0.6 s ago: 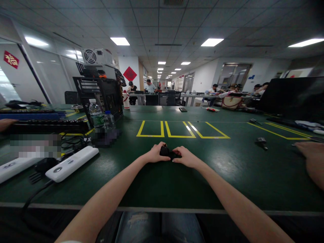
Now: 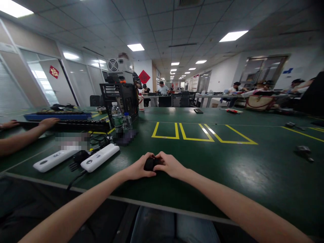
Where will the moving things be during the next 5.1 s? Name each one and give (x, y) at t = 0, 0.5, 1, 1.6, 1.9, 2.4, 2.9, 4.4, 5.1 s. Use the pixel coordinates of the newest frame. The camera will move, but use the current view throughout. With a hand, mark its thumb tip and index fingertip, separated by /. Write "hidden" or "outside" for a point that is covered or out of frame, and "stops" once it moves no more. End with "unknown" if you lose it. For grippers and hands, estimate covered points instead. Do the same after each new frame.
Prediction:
black computer mouse: (150, 164) (120, 167) (182, 152) (186, 158) (186, 157) stops
left hand: (154, 174)/(156, 156) (125, 175)/(127, 159) (187, 161)/(185, 146) (192, 169)/(192, 150) (191, 167)/(193, 148) stops
right hand: (155, 170)/(155, 160) (125, 167)/(125, 161) (185, 150)/(186, 149) (191, 161)/(190, 155) (191, 160)/(190, 153) (191, 161)/(190, 153) (190, 154)/(188, 153) stops

